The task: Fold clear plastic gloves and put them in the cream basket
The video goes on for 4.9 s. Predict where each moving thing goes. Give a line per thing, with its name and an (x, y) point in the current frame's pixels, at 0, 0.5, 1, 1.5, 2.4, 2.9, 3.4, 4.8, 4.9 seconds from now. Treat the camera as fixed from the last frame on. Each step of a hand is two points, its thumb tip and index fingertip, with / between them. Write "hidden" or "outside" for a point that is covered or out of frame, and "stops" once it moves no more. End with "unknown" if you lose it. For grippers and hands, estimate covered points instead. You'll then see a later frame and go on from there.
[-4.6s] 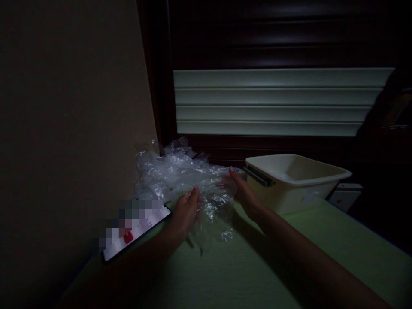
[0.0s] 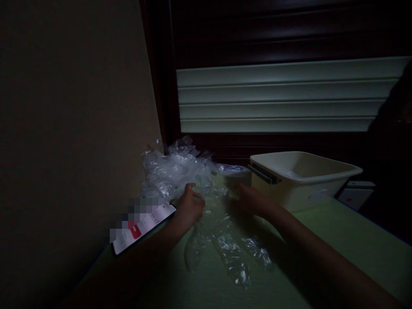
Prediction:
clear plastic glove: (224, 232) (232, 253) (229, 247) (227, 246) (227, 240) (233, 236) (226, 232) (226, 223) (228, 223)
left hand: (204, 201)/(197, 185) (211, 209)/(211, 180) (213, 192)/(209, 184) (204, 196)/(208, 186) (216, 218)/(216, 204) (218, 217)/(210, 202) (219, 212)/(214, 198) (214, 209)/(208, 198) (214, 209)/(208, 197)
right hand: (233, 203)/(231, 191) (224, 184)/(222, 180) (223, 186)/(224, 195) (228, 184)/(226, 182) (219, 191)/(215, 187) (241, 213)/(240, 201) (226, 217)/(226, 202) (228, 246)/(230, 220) (241, 254)/(239, 224)

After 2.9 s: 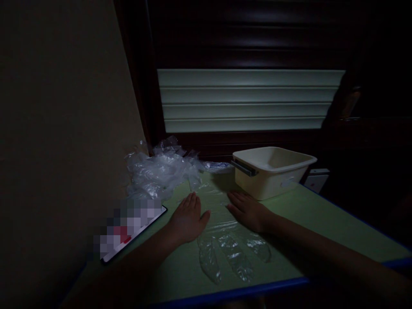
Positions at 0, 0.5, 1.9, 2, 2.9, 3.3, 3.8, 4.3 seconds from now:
clear plastic glove: (222, 227) (216, 225) (215, 216) (217, 216) (219, 223) (220, 223) (224, 222) (223, 225)
left hand: (208, 212)/(199, 199) (208, 207)/(203, 195) (203, 205)/(197, 196) (204, 205)/(196, 195) (204, 207)/(198, 196) stops
right hand: (228, 206)/(226, 195) (214, 211)/(214, 197) (218, 236)/(218, 213) (229, 241)/(227, 216) (217, 189)/(218, 186) (214, 190)/(217, 191) (225, 184)/(220, 182) (206, 201)/(206, 190)

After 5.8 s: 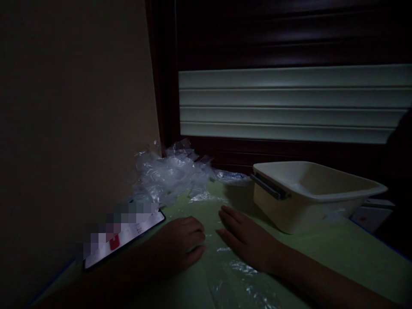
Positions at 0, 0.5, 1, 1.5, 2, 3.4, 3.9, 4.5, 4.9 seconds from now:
clear plastic glove: (216, 242) (216, 240) (220, 244) (224, 247) (223, 244) (221, 241) (226, 244) (225, 247) (226, 248)
left hand: (202, 246)/(205, 245) (207, 246)/(207, 248) (202, 268)/(212, 265) (211, 253)/(207, 262) (216, 273)/(212, 276) (222, 288)/(213, 280) (221, 280)/(214, 280) (219, 282)/(211, 282) (220, 285)/(214, 285)
right hand: (221, 231)/(219, 212) (229, 304)/(220, 292) (225, 272)/(224, 279) (235, 246)/(225, 246) (226, 265)/(223, 256) (232, 265)/(225, 275) (254, 249)/(247, 259) (241, 264)/(227, 269) (250, 300)/(249, 304)

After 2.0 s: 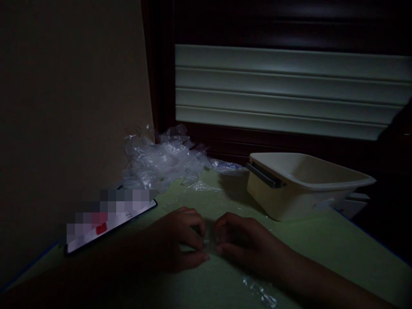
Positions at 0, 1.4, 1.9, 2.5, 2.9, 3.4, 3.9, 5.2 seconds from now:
left hand: (207, 256)/(203, 259) (213, 270)/(204, 263) (212, 264)/(205, 263) (210, 265)/(202, 265) (210, 267)/(205, 268) (211, 263)/(203, 267) (208, 260)/(202, 268) (213, 276)/(209, 260)
right hand: (218, 249)/(215, 241) (223, 250)/(216, 259) (245, 235)/(238, 244) (232, 249)/(219, 253) (239, 281)/(238, 285) (236, 279)/(232, 282) (246, 281)/(225, 263) (224, 244)/(227, 246)

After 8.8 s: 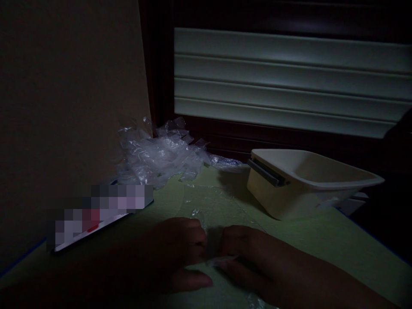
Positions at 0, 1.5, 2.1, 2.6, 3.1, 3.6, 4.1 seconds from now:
left hand: (208, 284)/(200, 266) (206, 286)/(200, 273) (206, 284)/(201, 271) (206, 274)/(197, 268) (208, 285)/(202, 284) (209, 282)/(205, 272) (209, 267)/(200, 274)
right hand: (226, 266)/(216, 275) (228, 244)/(220, 252) (222, 255)/(213, 263) (231, 230)/(219, 236) (241, 282)/(234, 281) (235, 274)/(229, 286) (233, 277)/(223, 265)

